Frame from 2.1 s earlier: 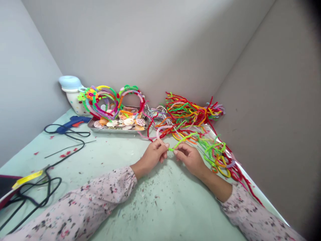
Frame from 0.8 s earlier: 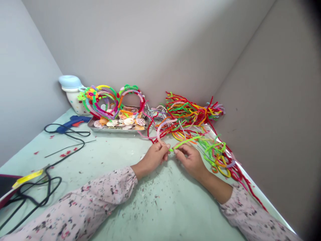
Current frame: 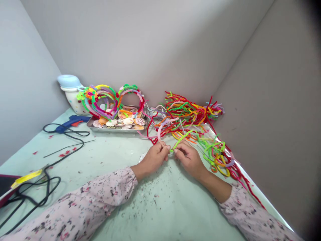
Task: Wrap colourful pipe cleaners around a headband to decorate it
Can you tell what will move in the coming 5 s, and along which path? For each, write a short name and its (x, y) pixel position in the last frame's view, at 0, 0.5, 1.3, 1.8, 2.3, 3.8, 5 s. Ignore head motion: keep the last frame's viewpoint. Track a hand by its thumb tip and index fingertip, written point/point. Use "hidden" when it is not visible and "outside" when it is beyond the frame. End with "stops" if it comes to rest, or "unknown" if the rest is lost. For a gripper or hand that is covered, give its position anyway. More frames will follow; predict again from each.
lime green pipe cleaner: (181, 139) (179, 138) (179, 137) (178, 138) (178, 138) (178, 139) (175, 144)
right hand: (176, 149)/(176, 155) (176, 151)/(174, 150) (177, 150)/(172, 148) (176, 150)/(172, 148) (176, 150)/(172, 148) (176, 150)/(172, 149) (176, 151)/(172, 153)

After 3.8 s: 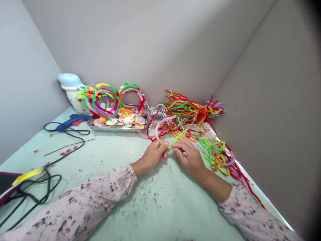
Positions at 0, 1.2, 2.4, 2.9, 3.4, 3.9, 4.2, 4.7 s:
headband partly wrapped in pink: (156, 130) (158, 130) (158, 129) (158, 129) (158, 129) (152, 125) (154, 127) (156, 129)
lime green pipe cleaner: (178, 137) (175, 142) (172, 148) (171, 148) (171, 147) (171, 144) (171, 146) (171, 147)

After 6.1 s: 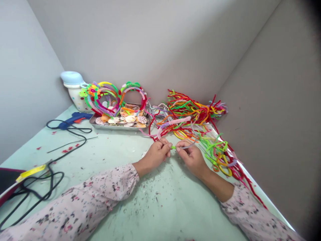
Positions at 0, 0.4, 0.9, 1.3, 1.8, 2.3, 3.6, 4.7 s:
lime green pipe cleaner: (174, 148) (177, 152) (178, 154) (179, 155) (179, 157) (181, 158) (183, 161) (183, 159)

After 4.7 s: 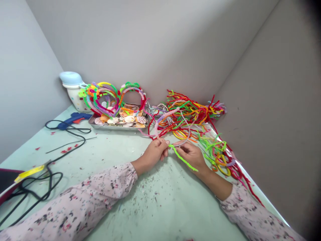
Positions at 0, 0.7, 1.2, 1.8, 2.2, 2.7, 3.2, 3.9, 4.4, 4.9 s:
lime green pipe cleaner: (182, 159) (182, 156) (182, 157) (181, 153) (182, 154) (183, 153) (182, 145) (181, 142) (177, 136) (177, 134)

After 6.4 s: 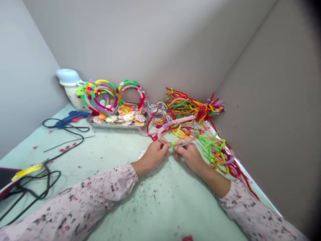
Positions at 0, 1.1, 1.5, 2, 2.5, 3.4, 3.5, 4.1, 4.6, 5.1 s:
headband partly wrapped in pink: (161, 130) (162, 130) (162, 130) (165, 132) (165, 134) (166, 139) (164, 139) (165, 141) (165, 141) (167, 144)
lime green pipe cleaner: (177, 135) (176, 136) (177, 136) (177, 138) (177, 140) (174, 143) (174, 143) (173, 145) stops
right hand: (175, 148)/(175, 148) (176, 148)/(175, 150) (177, 148)/(176, 150) (178, 149)/(177, 151) (178, 148)/(179, 152) (177, 148)/(176, 151) (176, 147)/(175, 150) (176, 148)/(175, 154) (176, 148)/(175, 153) (177, 148)/(176, 157)

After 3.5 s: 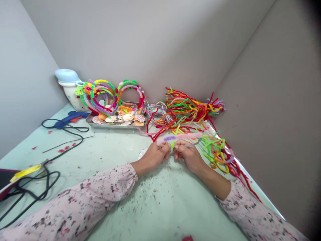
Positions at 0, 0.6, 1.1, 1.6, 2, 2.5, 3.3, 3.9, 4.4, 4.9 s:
right hand: (176, 147)/(175, 150) (175, 148)/(175, 154) (175, 148)/(175, 153) (176, 148)/(176, 157) (175, 147)/(175, 155) (174, 148)/(174, 153) (175, 147)/(175, 154) (174, 145)/(174, 150) (173, 145)/(172, 143) (173, 145)/(171, 143)

